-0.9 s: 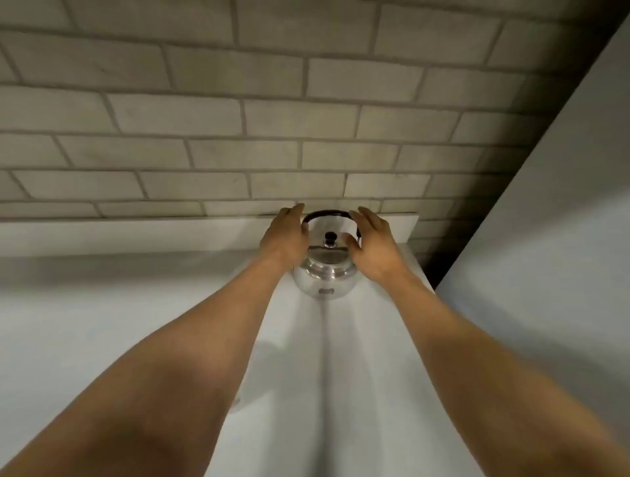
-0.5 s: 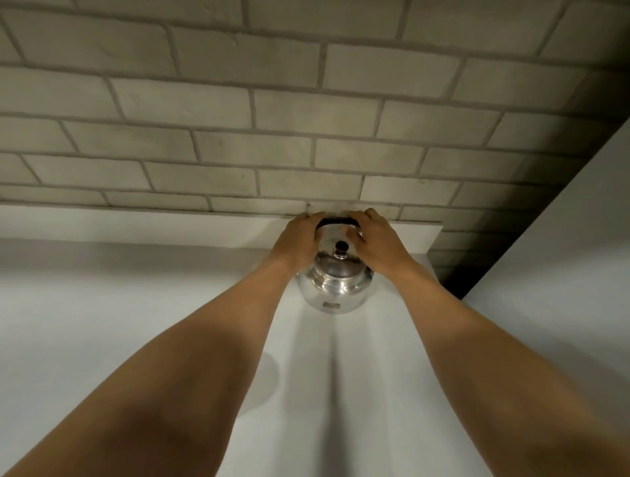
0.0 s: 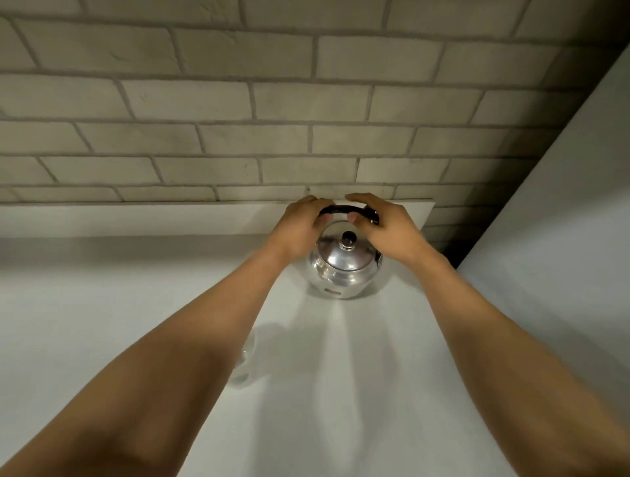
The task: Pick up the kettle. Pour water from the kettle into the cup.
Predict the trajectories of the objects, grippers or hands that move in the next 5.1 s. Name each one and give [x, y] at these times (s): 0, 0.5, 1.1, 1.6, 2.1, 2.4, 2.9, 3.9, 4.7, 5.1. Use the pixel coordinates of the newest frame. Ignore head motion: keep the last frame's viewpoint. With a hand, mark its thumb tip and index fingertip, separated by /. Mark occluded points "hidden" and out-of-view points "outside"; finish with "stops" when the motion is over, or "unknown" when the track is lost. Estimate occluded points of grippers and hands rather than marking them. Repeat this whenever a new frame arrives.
silver kettle with black handle: [345, 256] [329, 337] [312, 413] [328, 366] [335, 353] [334, 347] [325, 338] [332, 338] stops
left hand: [326, 214]/[333, 209] [308, 277]/[302, 236] [303, 470]/[295, 385] [322, 412]/[302, 354] [319, 383]/[306, 339] [316, 377]/[300, 334] [308, 372]/[286, 330] [314, 374]/[291, 330] [315, 372]/[290, 329] [310, 370]/[284, 328]
right hand: [351, 214]/[347, 198] [332, 262]/[333, 240] [313, 338]/[314, 310] [283, 304]/[277, 287] [273, 302]/[269, 284] [258, 298]/[253, 283] [239, 293]/[235, 282] [232, 298]/[232, 285] [226, 297]/[228, 286] [218, 297]/[222, 285]

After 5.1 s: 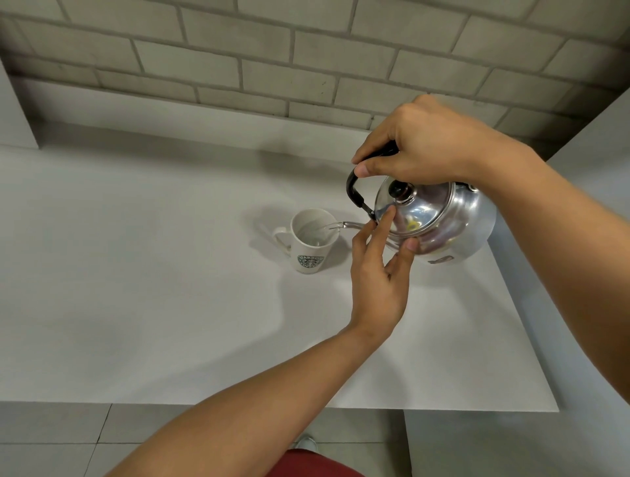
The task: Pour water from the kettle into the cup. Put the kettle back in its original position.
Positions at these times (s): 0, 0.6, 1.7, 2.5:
silver kettle with black handle: [430, 213] [422, 227] [426, 243] [387, 162]
left hand: [405, 241]/[385, 209] [401, 249]/[389, 216] [429, 178]/[438, 177] [377, 124]/[387, 117]
right hand: [356, 166]/[352, 161] [382, 169]/[376, 160] [458, 181]/[460, 171] [423, 133]/[422, 116]

